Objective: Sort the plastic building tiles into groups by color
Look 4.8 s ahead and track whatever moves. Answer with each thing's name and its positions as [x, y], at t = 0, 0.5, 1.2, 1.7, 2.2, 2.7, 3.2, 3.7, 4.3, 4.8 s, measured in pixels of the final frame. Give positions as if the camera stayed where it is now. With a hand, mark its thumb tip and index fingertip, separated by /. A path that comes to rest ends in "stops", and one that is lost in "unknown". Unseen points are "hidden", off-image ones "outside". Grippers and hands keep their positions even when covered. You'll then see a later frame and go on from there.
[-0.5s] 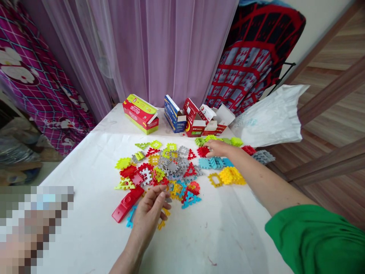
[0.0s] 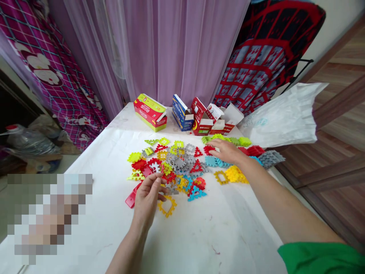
red square window tile: hidden hidden hidden hidden hidden [184, 188] [195, 189] hidden hidden hidden
left hand: [162, 177]/[162, 175] [155, 180]/[157, 176] [166, 185]/[167, 182] [167, 188]/[170, 184] [172, 180]/[180, 177] [181, 197]/[181, 180] [195, 197]/[190, 181] [186, 198]/[194, 190] [181, 193]/[191, 185] [145, 173]/[148, 165]
right hand: [210, 152]/[204, 146] [205, 188]/[197, 183] [205, 187]/[198, 183] [206, 189]/[199, 183] [207, 190]/[201, 184] [205, 192]/[198, 186] [198, 198]/[195, 182] [218, 152]/[215, 141] [214, 154]/[209, 145] [211, 160]/[205, 158]

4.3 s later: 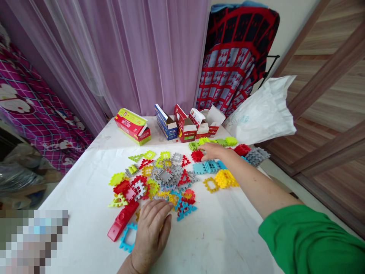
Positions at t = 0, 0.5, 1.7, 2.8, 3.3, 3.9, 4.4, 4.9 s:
solid red square tile: [121, 187] hidden [120, 193] [172, 205] [210, 167] hidden hidden hidden
left hand: [166, 216]/[175, 206] [123, 200]/[126, 191] [117, 213]/[113, 198] [171, 204]/[167, 208] [169, 205]/[170, 199] [150, 209]/[152, 202] [149, 209]/[151, 201] [138, 207]/[141, 199]
right hand: [203, 161]/[196, 151] [196, 171]/[191, 169] [188, 199]/[184, 197] [178, 215]/[175, 193] [213, 175]/[208, 159] [232, 151]/[227, 148] [238, 148]/[227, 143] [224, 182]/[216, 178]

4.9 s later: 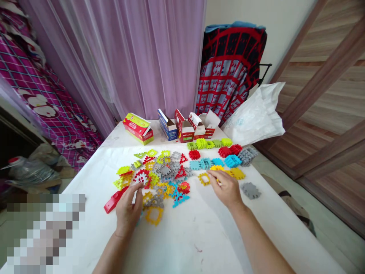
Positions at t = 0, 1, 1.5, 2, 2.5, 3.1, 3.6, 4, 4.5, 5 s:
yellow square frame tile: [154, 215] [162, 193] [165, 184] stops
gray lattice tile: hidden hidden hidden hidden hidden hidden [152, 192] [159, 197] [159, 197] [153, 195]
left hand: [141, 191]/[143, 185] [152, 194]/[152, 183] [162, 201]/[166, 191] [160, 203]/[166, 189] [160, 208]/[165, 191] [162, 210]/[165, 192] [162, 210]/[167, 197] [159, 209]/[160, 195] [159, 207]/[160, 194] [153, 201]/[154, 200]
right hand: [212, 174]/[206, 171] [189, 191]/[187, 183] [191, 190]/[189, 185] [187, 192]/[183, 186] [186, 204]/[180, 198] [188, 207]/[183, 200] [191, 208]/[186, 202] [191, 210]/[185, 205] [190, 211]/[183, 209] [190, 212]/[182, 210]

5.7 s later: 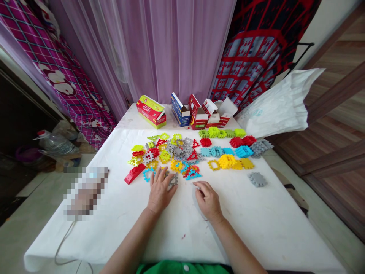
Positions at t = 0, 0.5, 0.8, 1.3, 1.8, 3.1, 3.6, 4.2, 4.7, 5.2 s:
blue square frame tile: [184, 167] [184, 167] [184, 167] [184, 167] [182, 169] [188, 176] [200, 186] hidden hidden hidden
blue triangle tile: [193, 174] [192, 175] [191, 173] [197, 164] [200, 167] stops
left hand: [174, 184]/[174, 175] [173, 183]/[173, 175] [174, 184]/[173, 175] [174, 184]/[174, 175] [174, 183]/[173, 175] [184, 174]/[182, 177] [196, 181]/[196, 181] [182, 178]/[187, 172] stops
right hand: [199, 188]/[193, 183] [196, 178]/[195, 173] [199, 177]/[196, 175] [199, 174]/[197, 169] [181, 172]/[181, 171] [197, 180]/[195, 177] [204, 192]/[195, 177] [252, 155]/[248, 146] [251, 153]/[245, 143] [230, 160]/[226, 155]

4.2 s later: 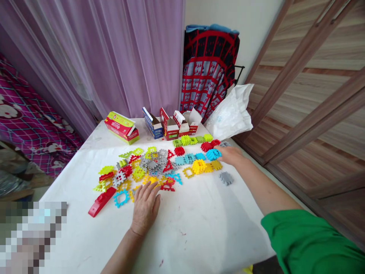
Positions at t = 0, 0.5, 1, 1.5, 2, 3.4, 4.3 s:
blue square frame tile: [121, 198] [121, 198] [121, 198] [123, 199] [137, 195] [170, 184] [178, 182]
left hand: [157, 195]/[162, 187] [157, 195]/[162, 187] [157, 196]/[162, 188] [129, 205]/[128, 198] [140, 197]/[138, 197] [136, 195]/[138, 191] [176, 184]/[173, 187]
right hand: [219, 158]/[215, 150] [218, 156]/[213, 147] [200, 166]/[197, 162] [183, 191]/[179, 190] [182, 192]/[178, 191] [175, 189]/[171, 177] [190, 182]/[183, 172]

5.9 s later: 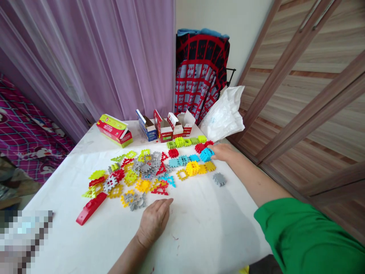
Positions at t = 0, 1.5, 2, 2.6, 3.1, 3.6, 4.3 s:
blue triangle tile: [169, 180] [167, 180] [169, 183] [168, 185] [167, 184] [164, 185] [146, 179]
left hand: [167, 208]/[174, 201] [162, 203]/[167, 197] [150, 207]/[156, 202] [138, 193]/[142, 190] [139, 185]/[143, 183] [131, 181]/[135, 181] [132, 181]/[135, 179]
right hand: [212, 157]/[209, 151] [173, 186]/[171, 180] [175, 187]/[172, 185] [174, 188]/[170, 187] [173, 188]/[169, 187] [167, 185]/[164, 184] [151, 179]/[150, 180]

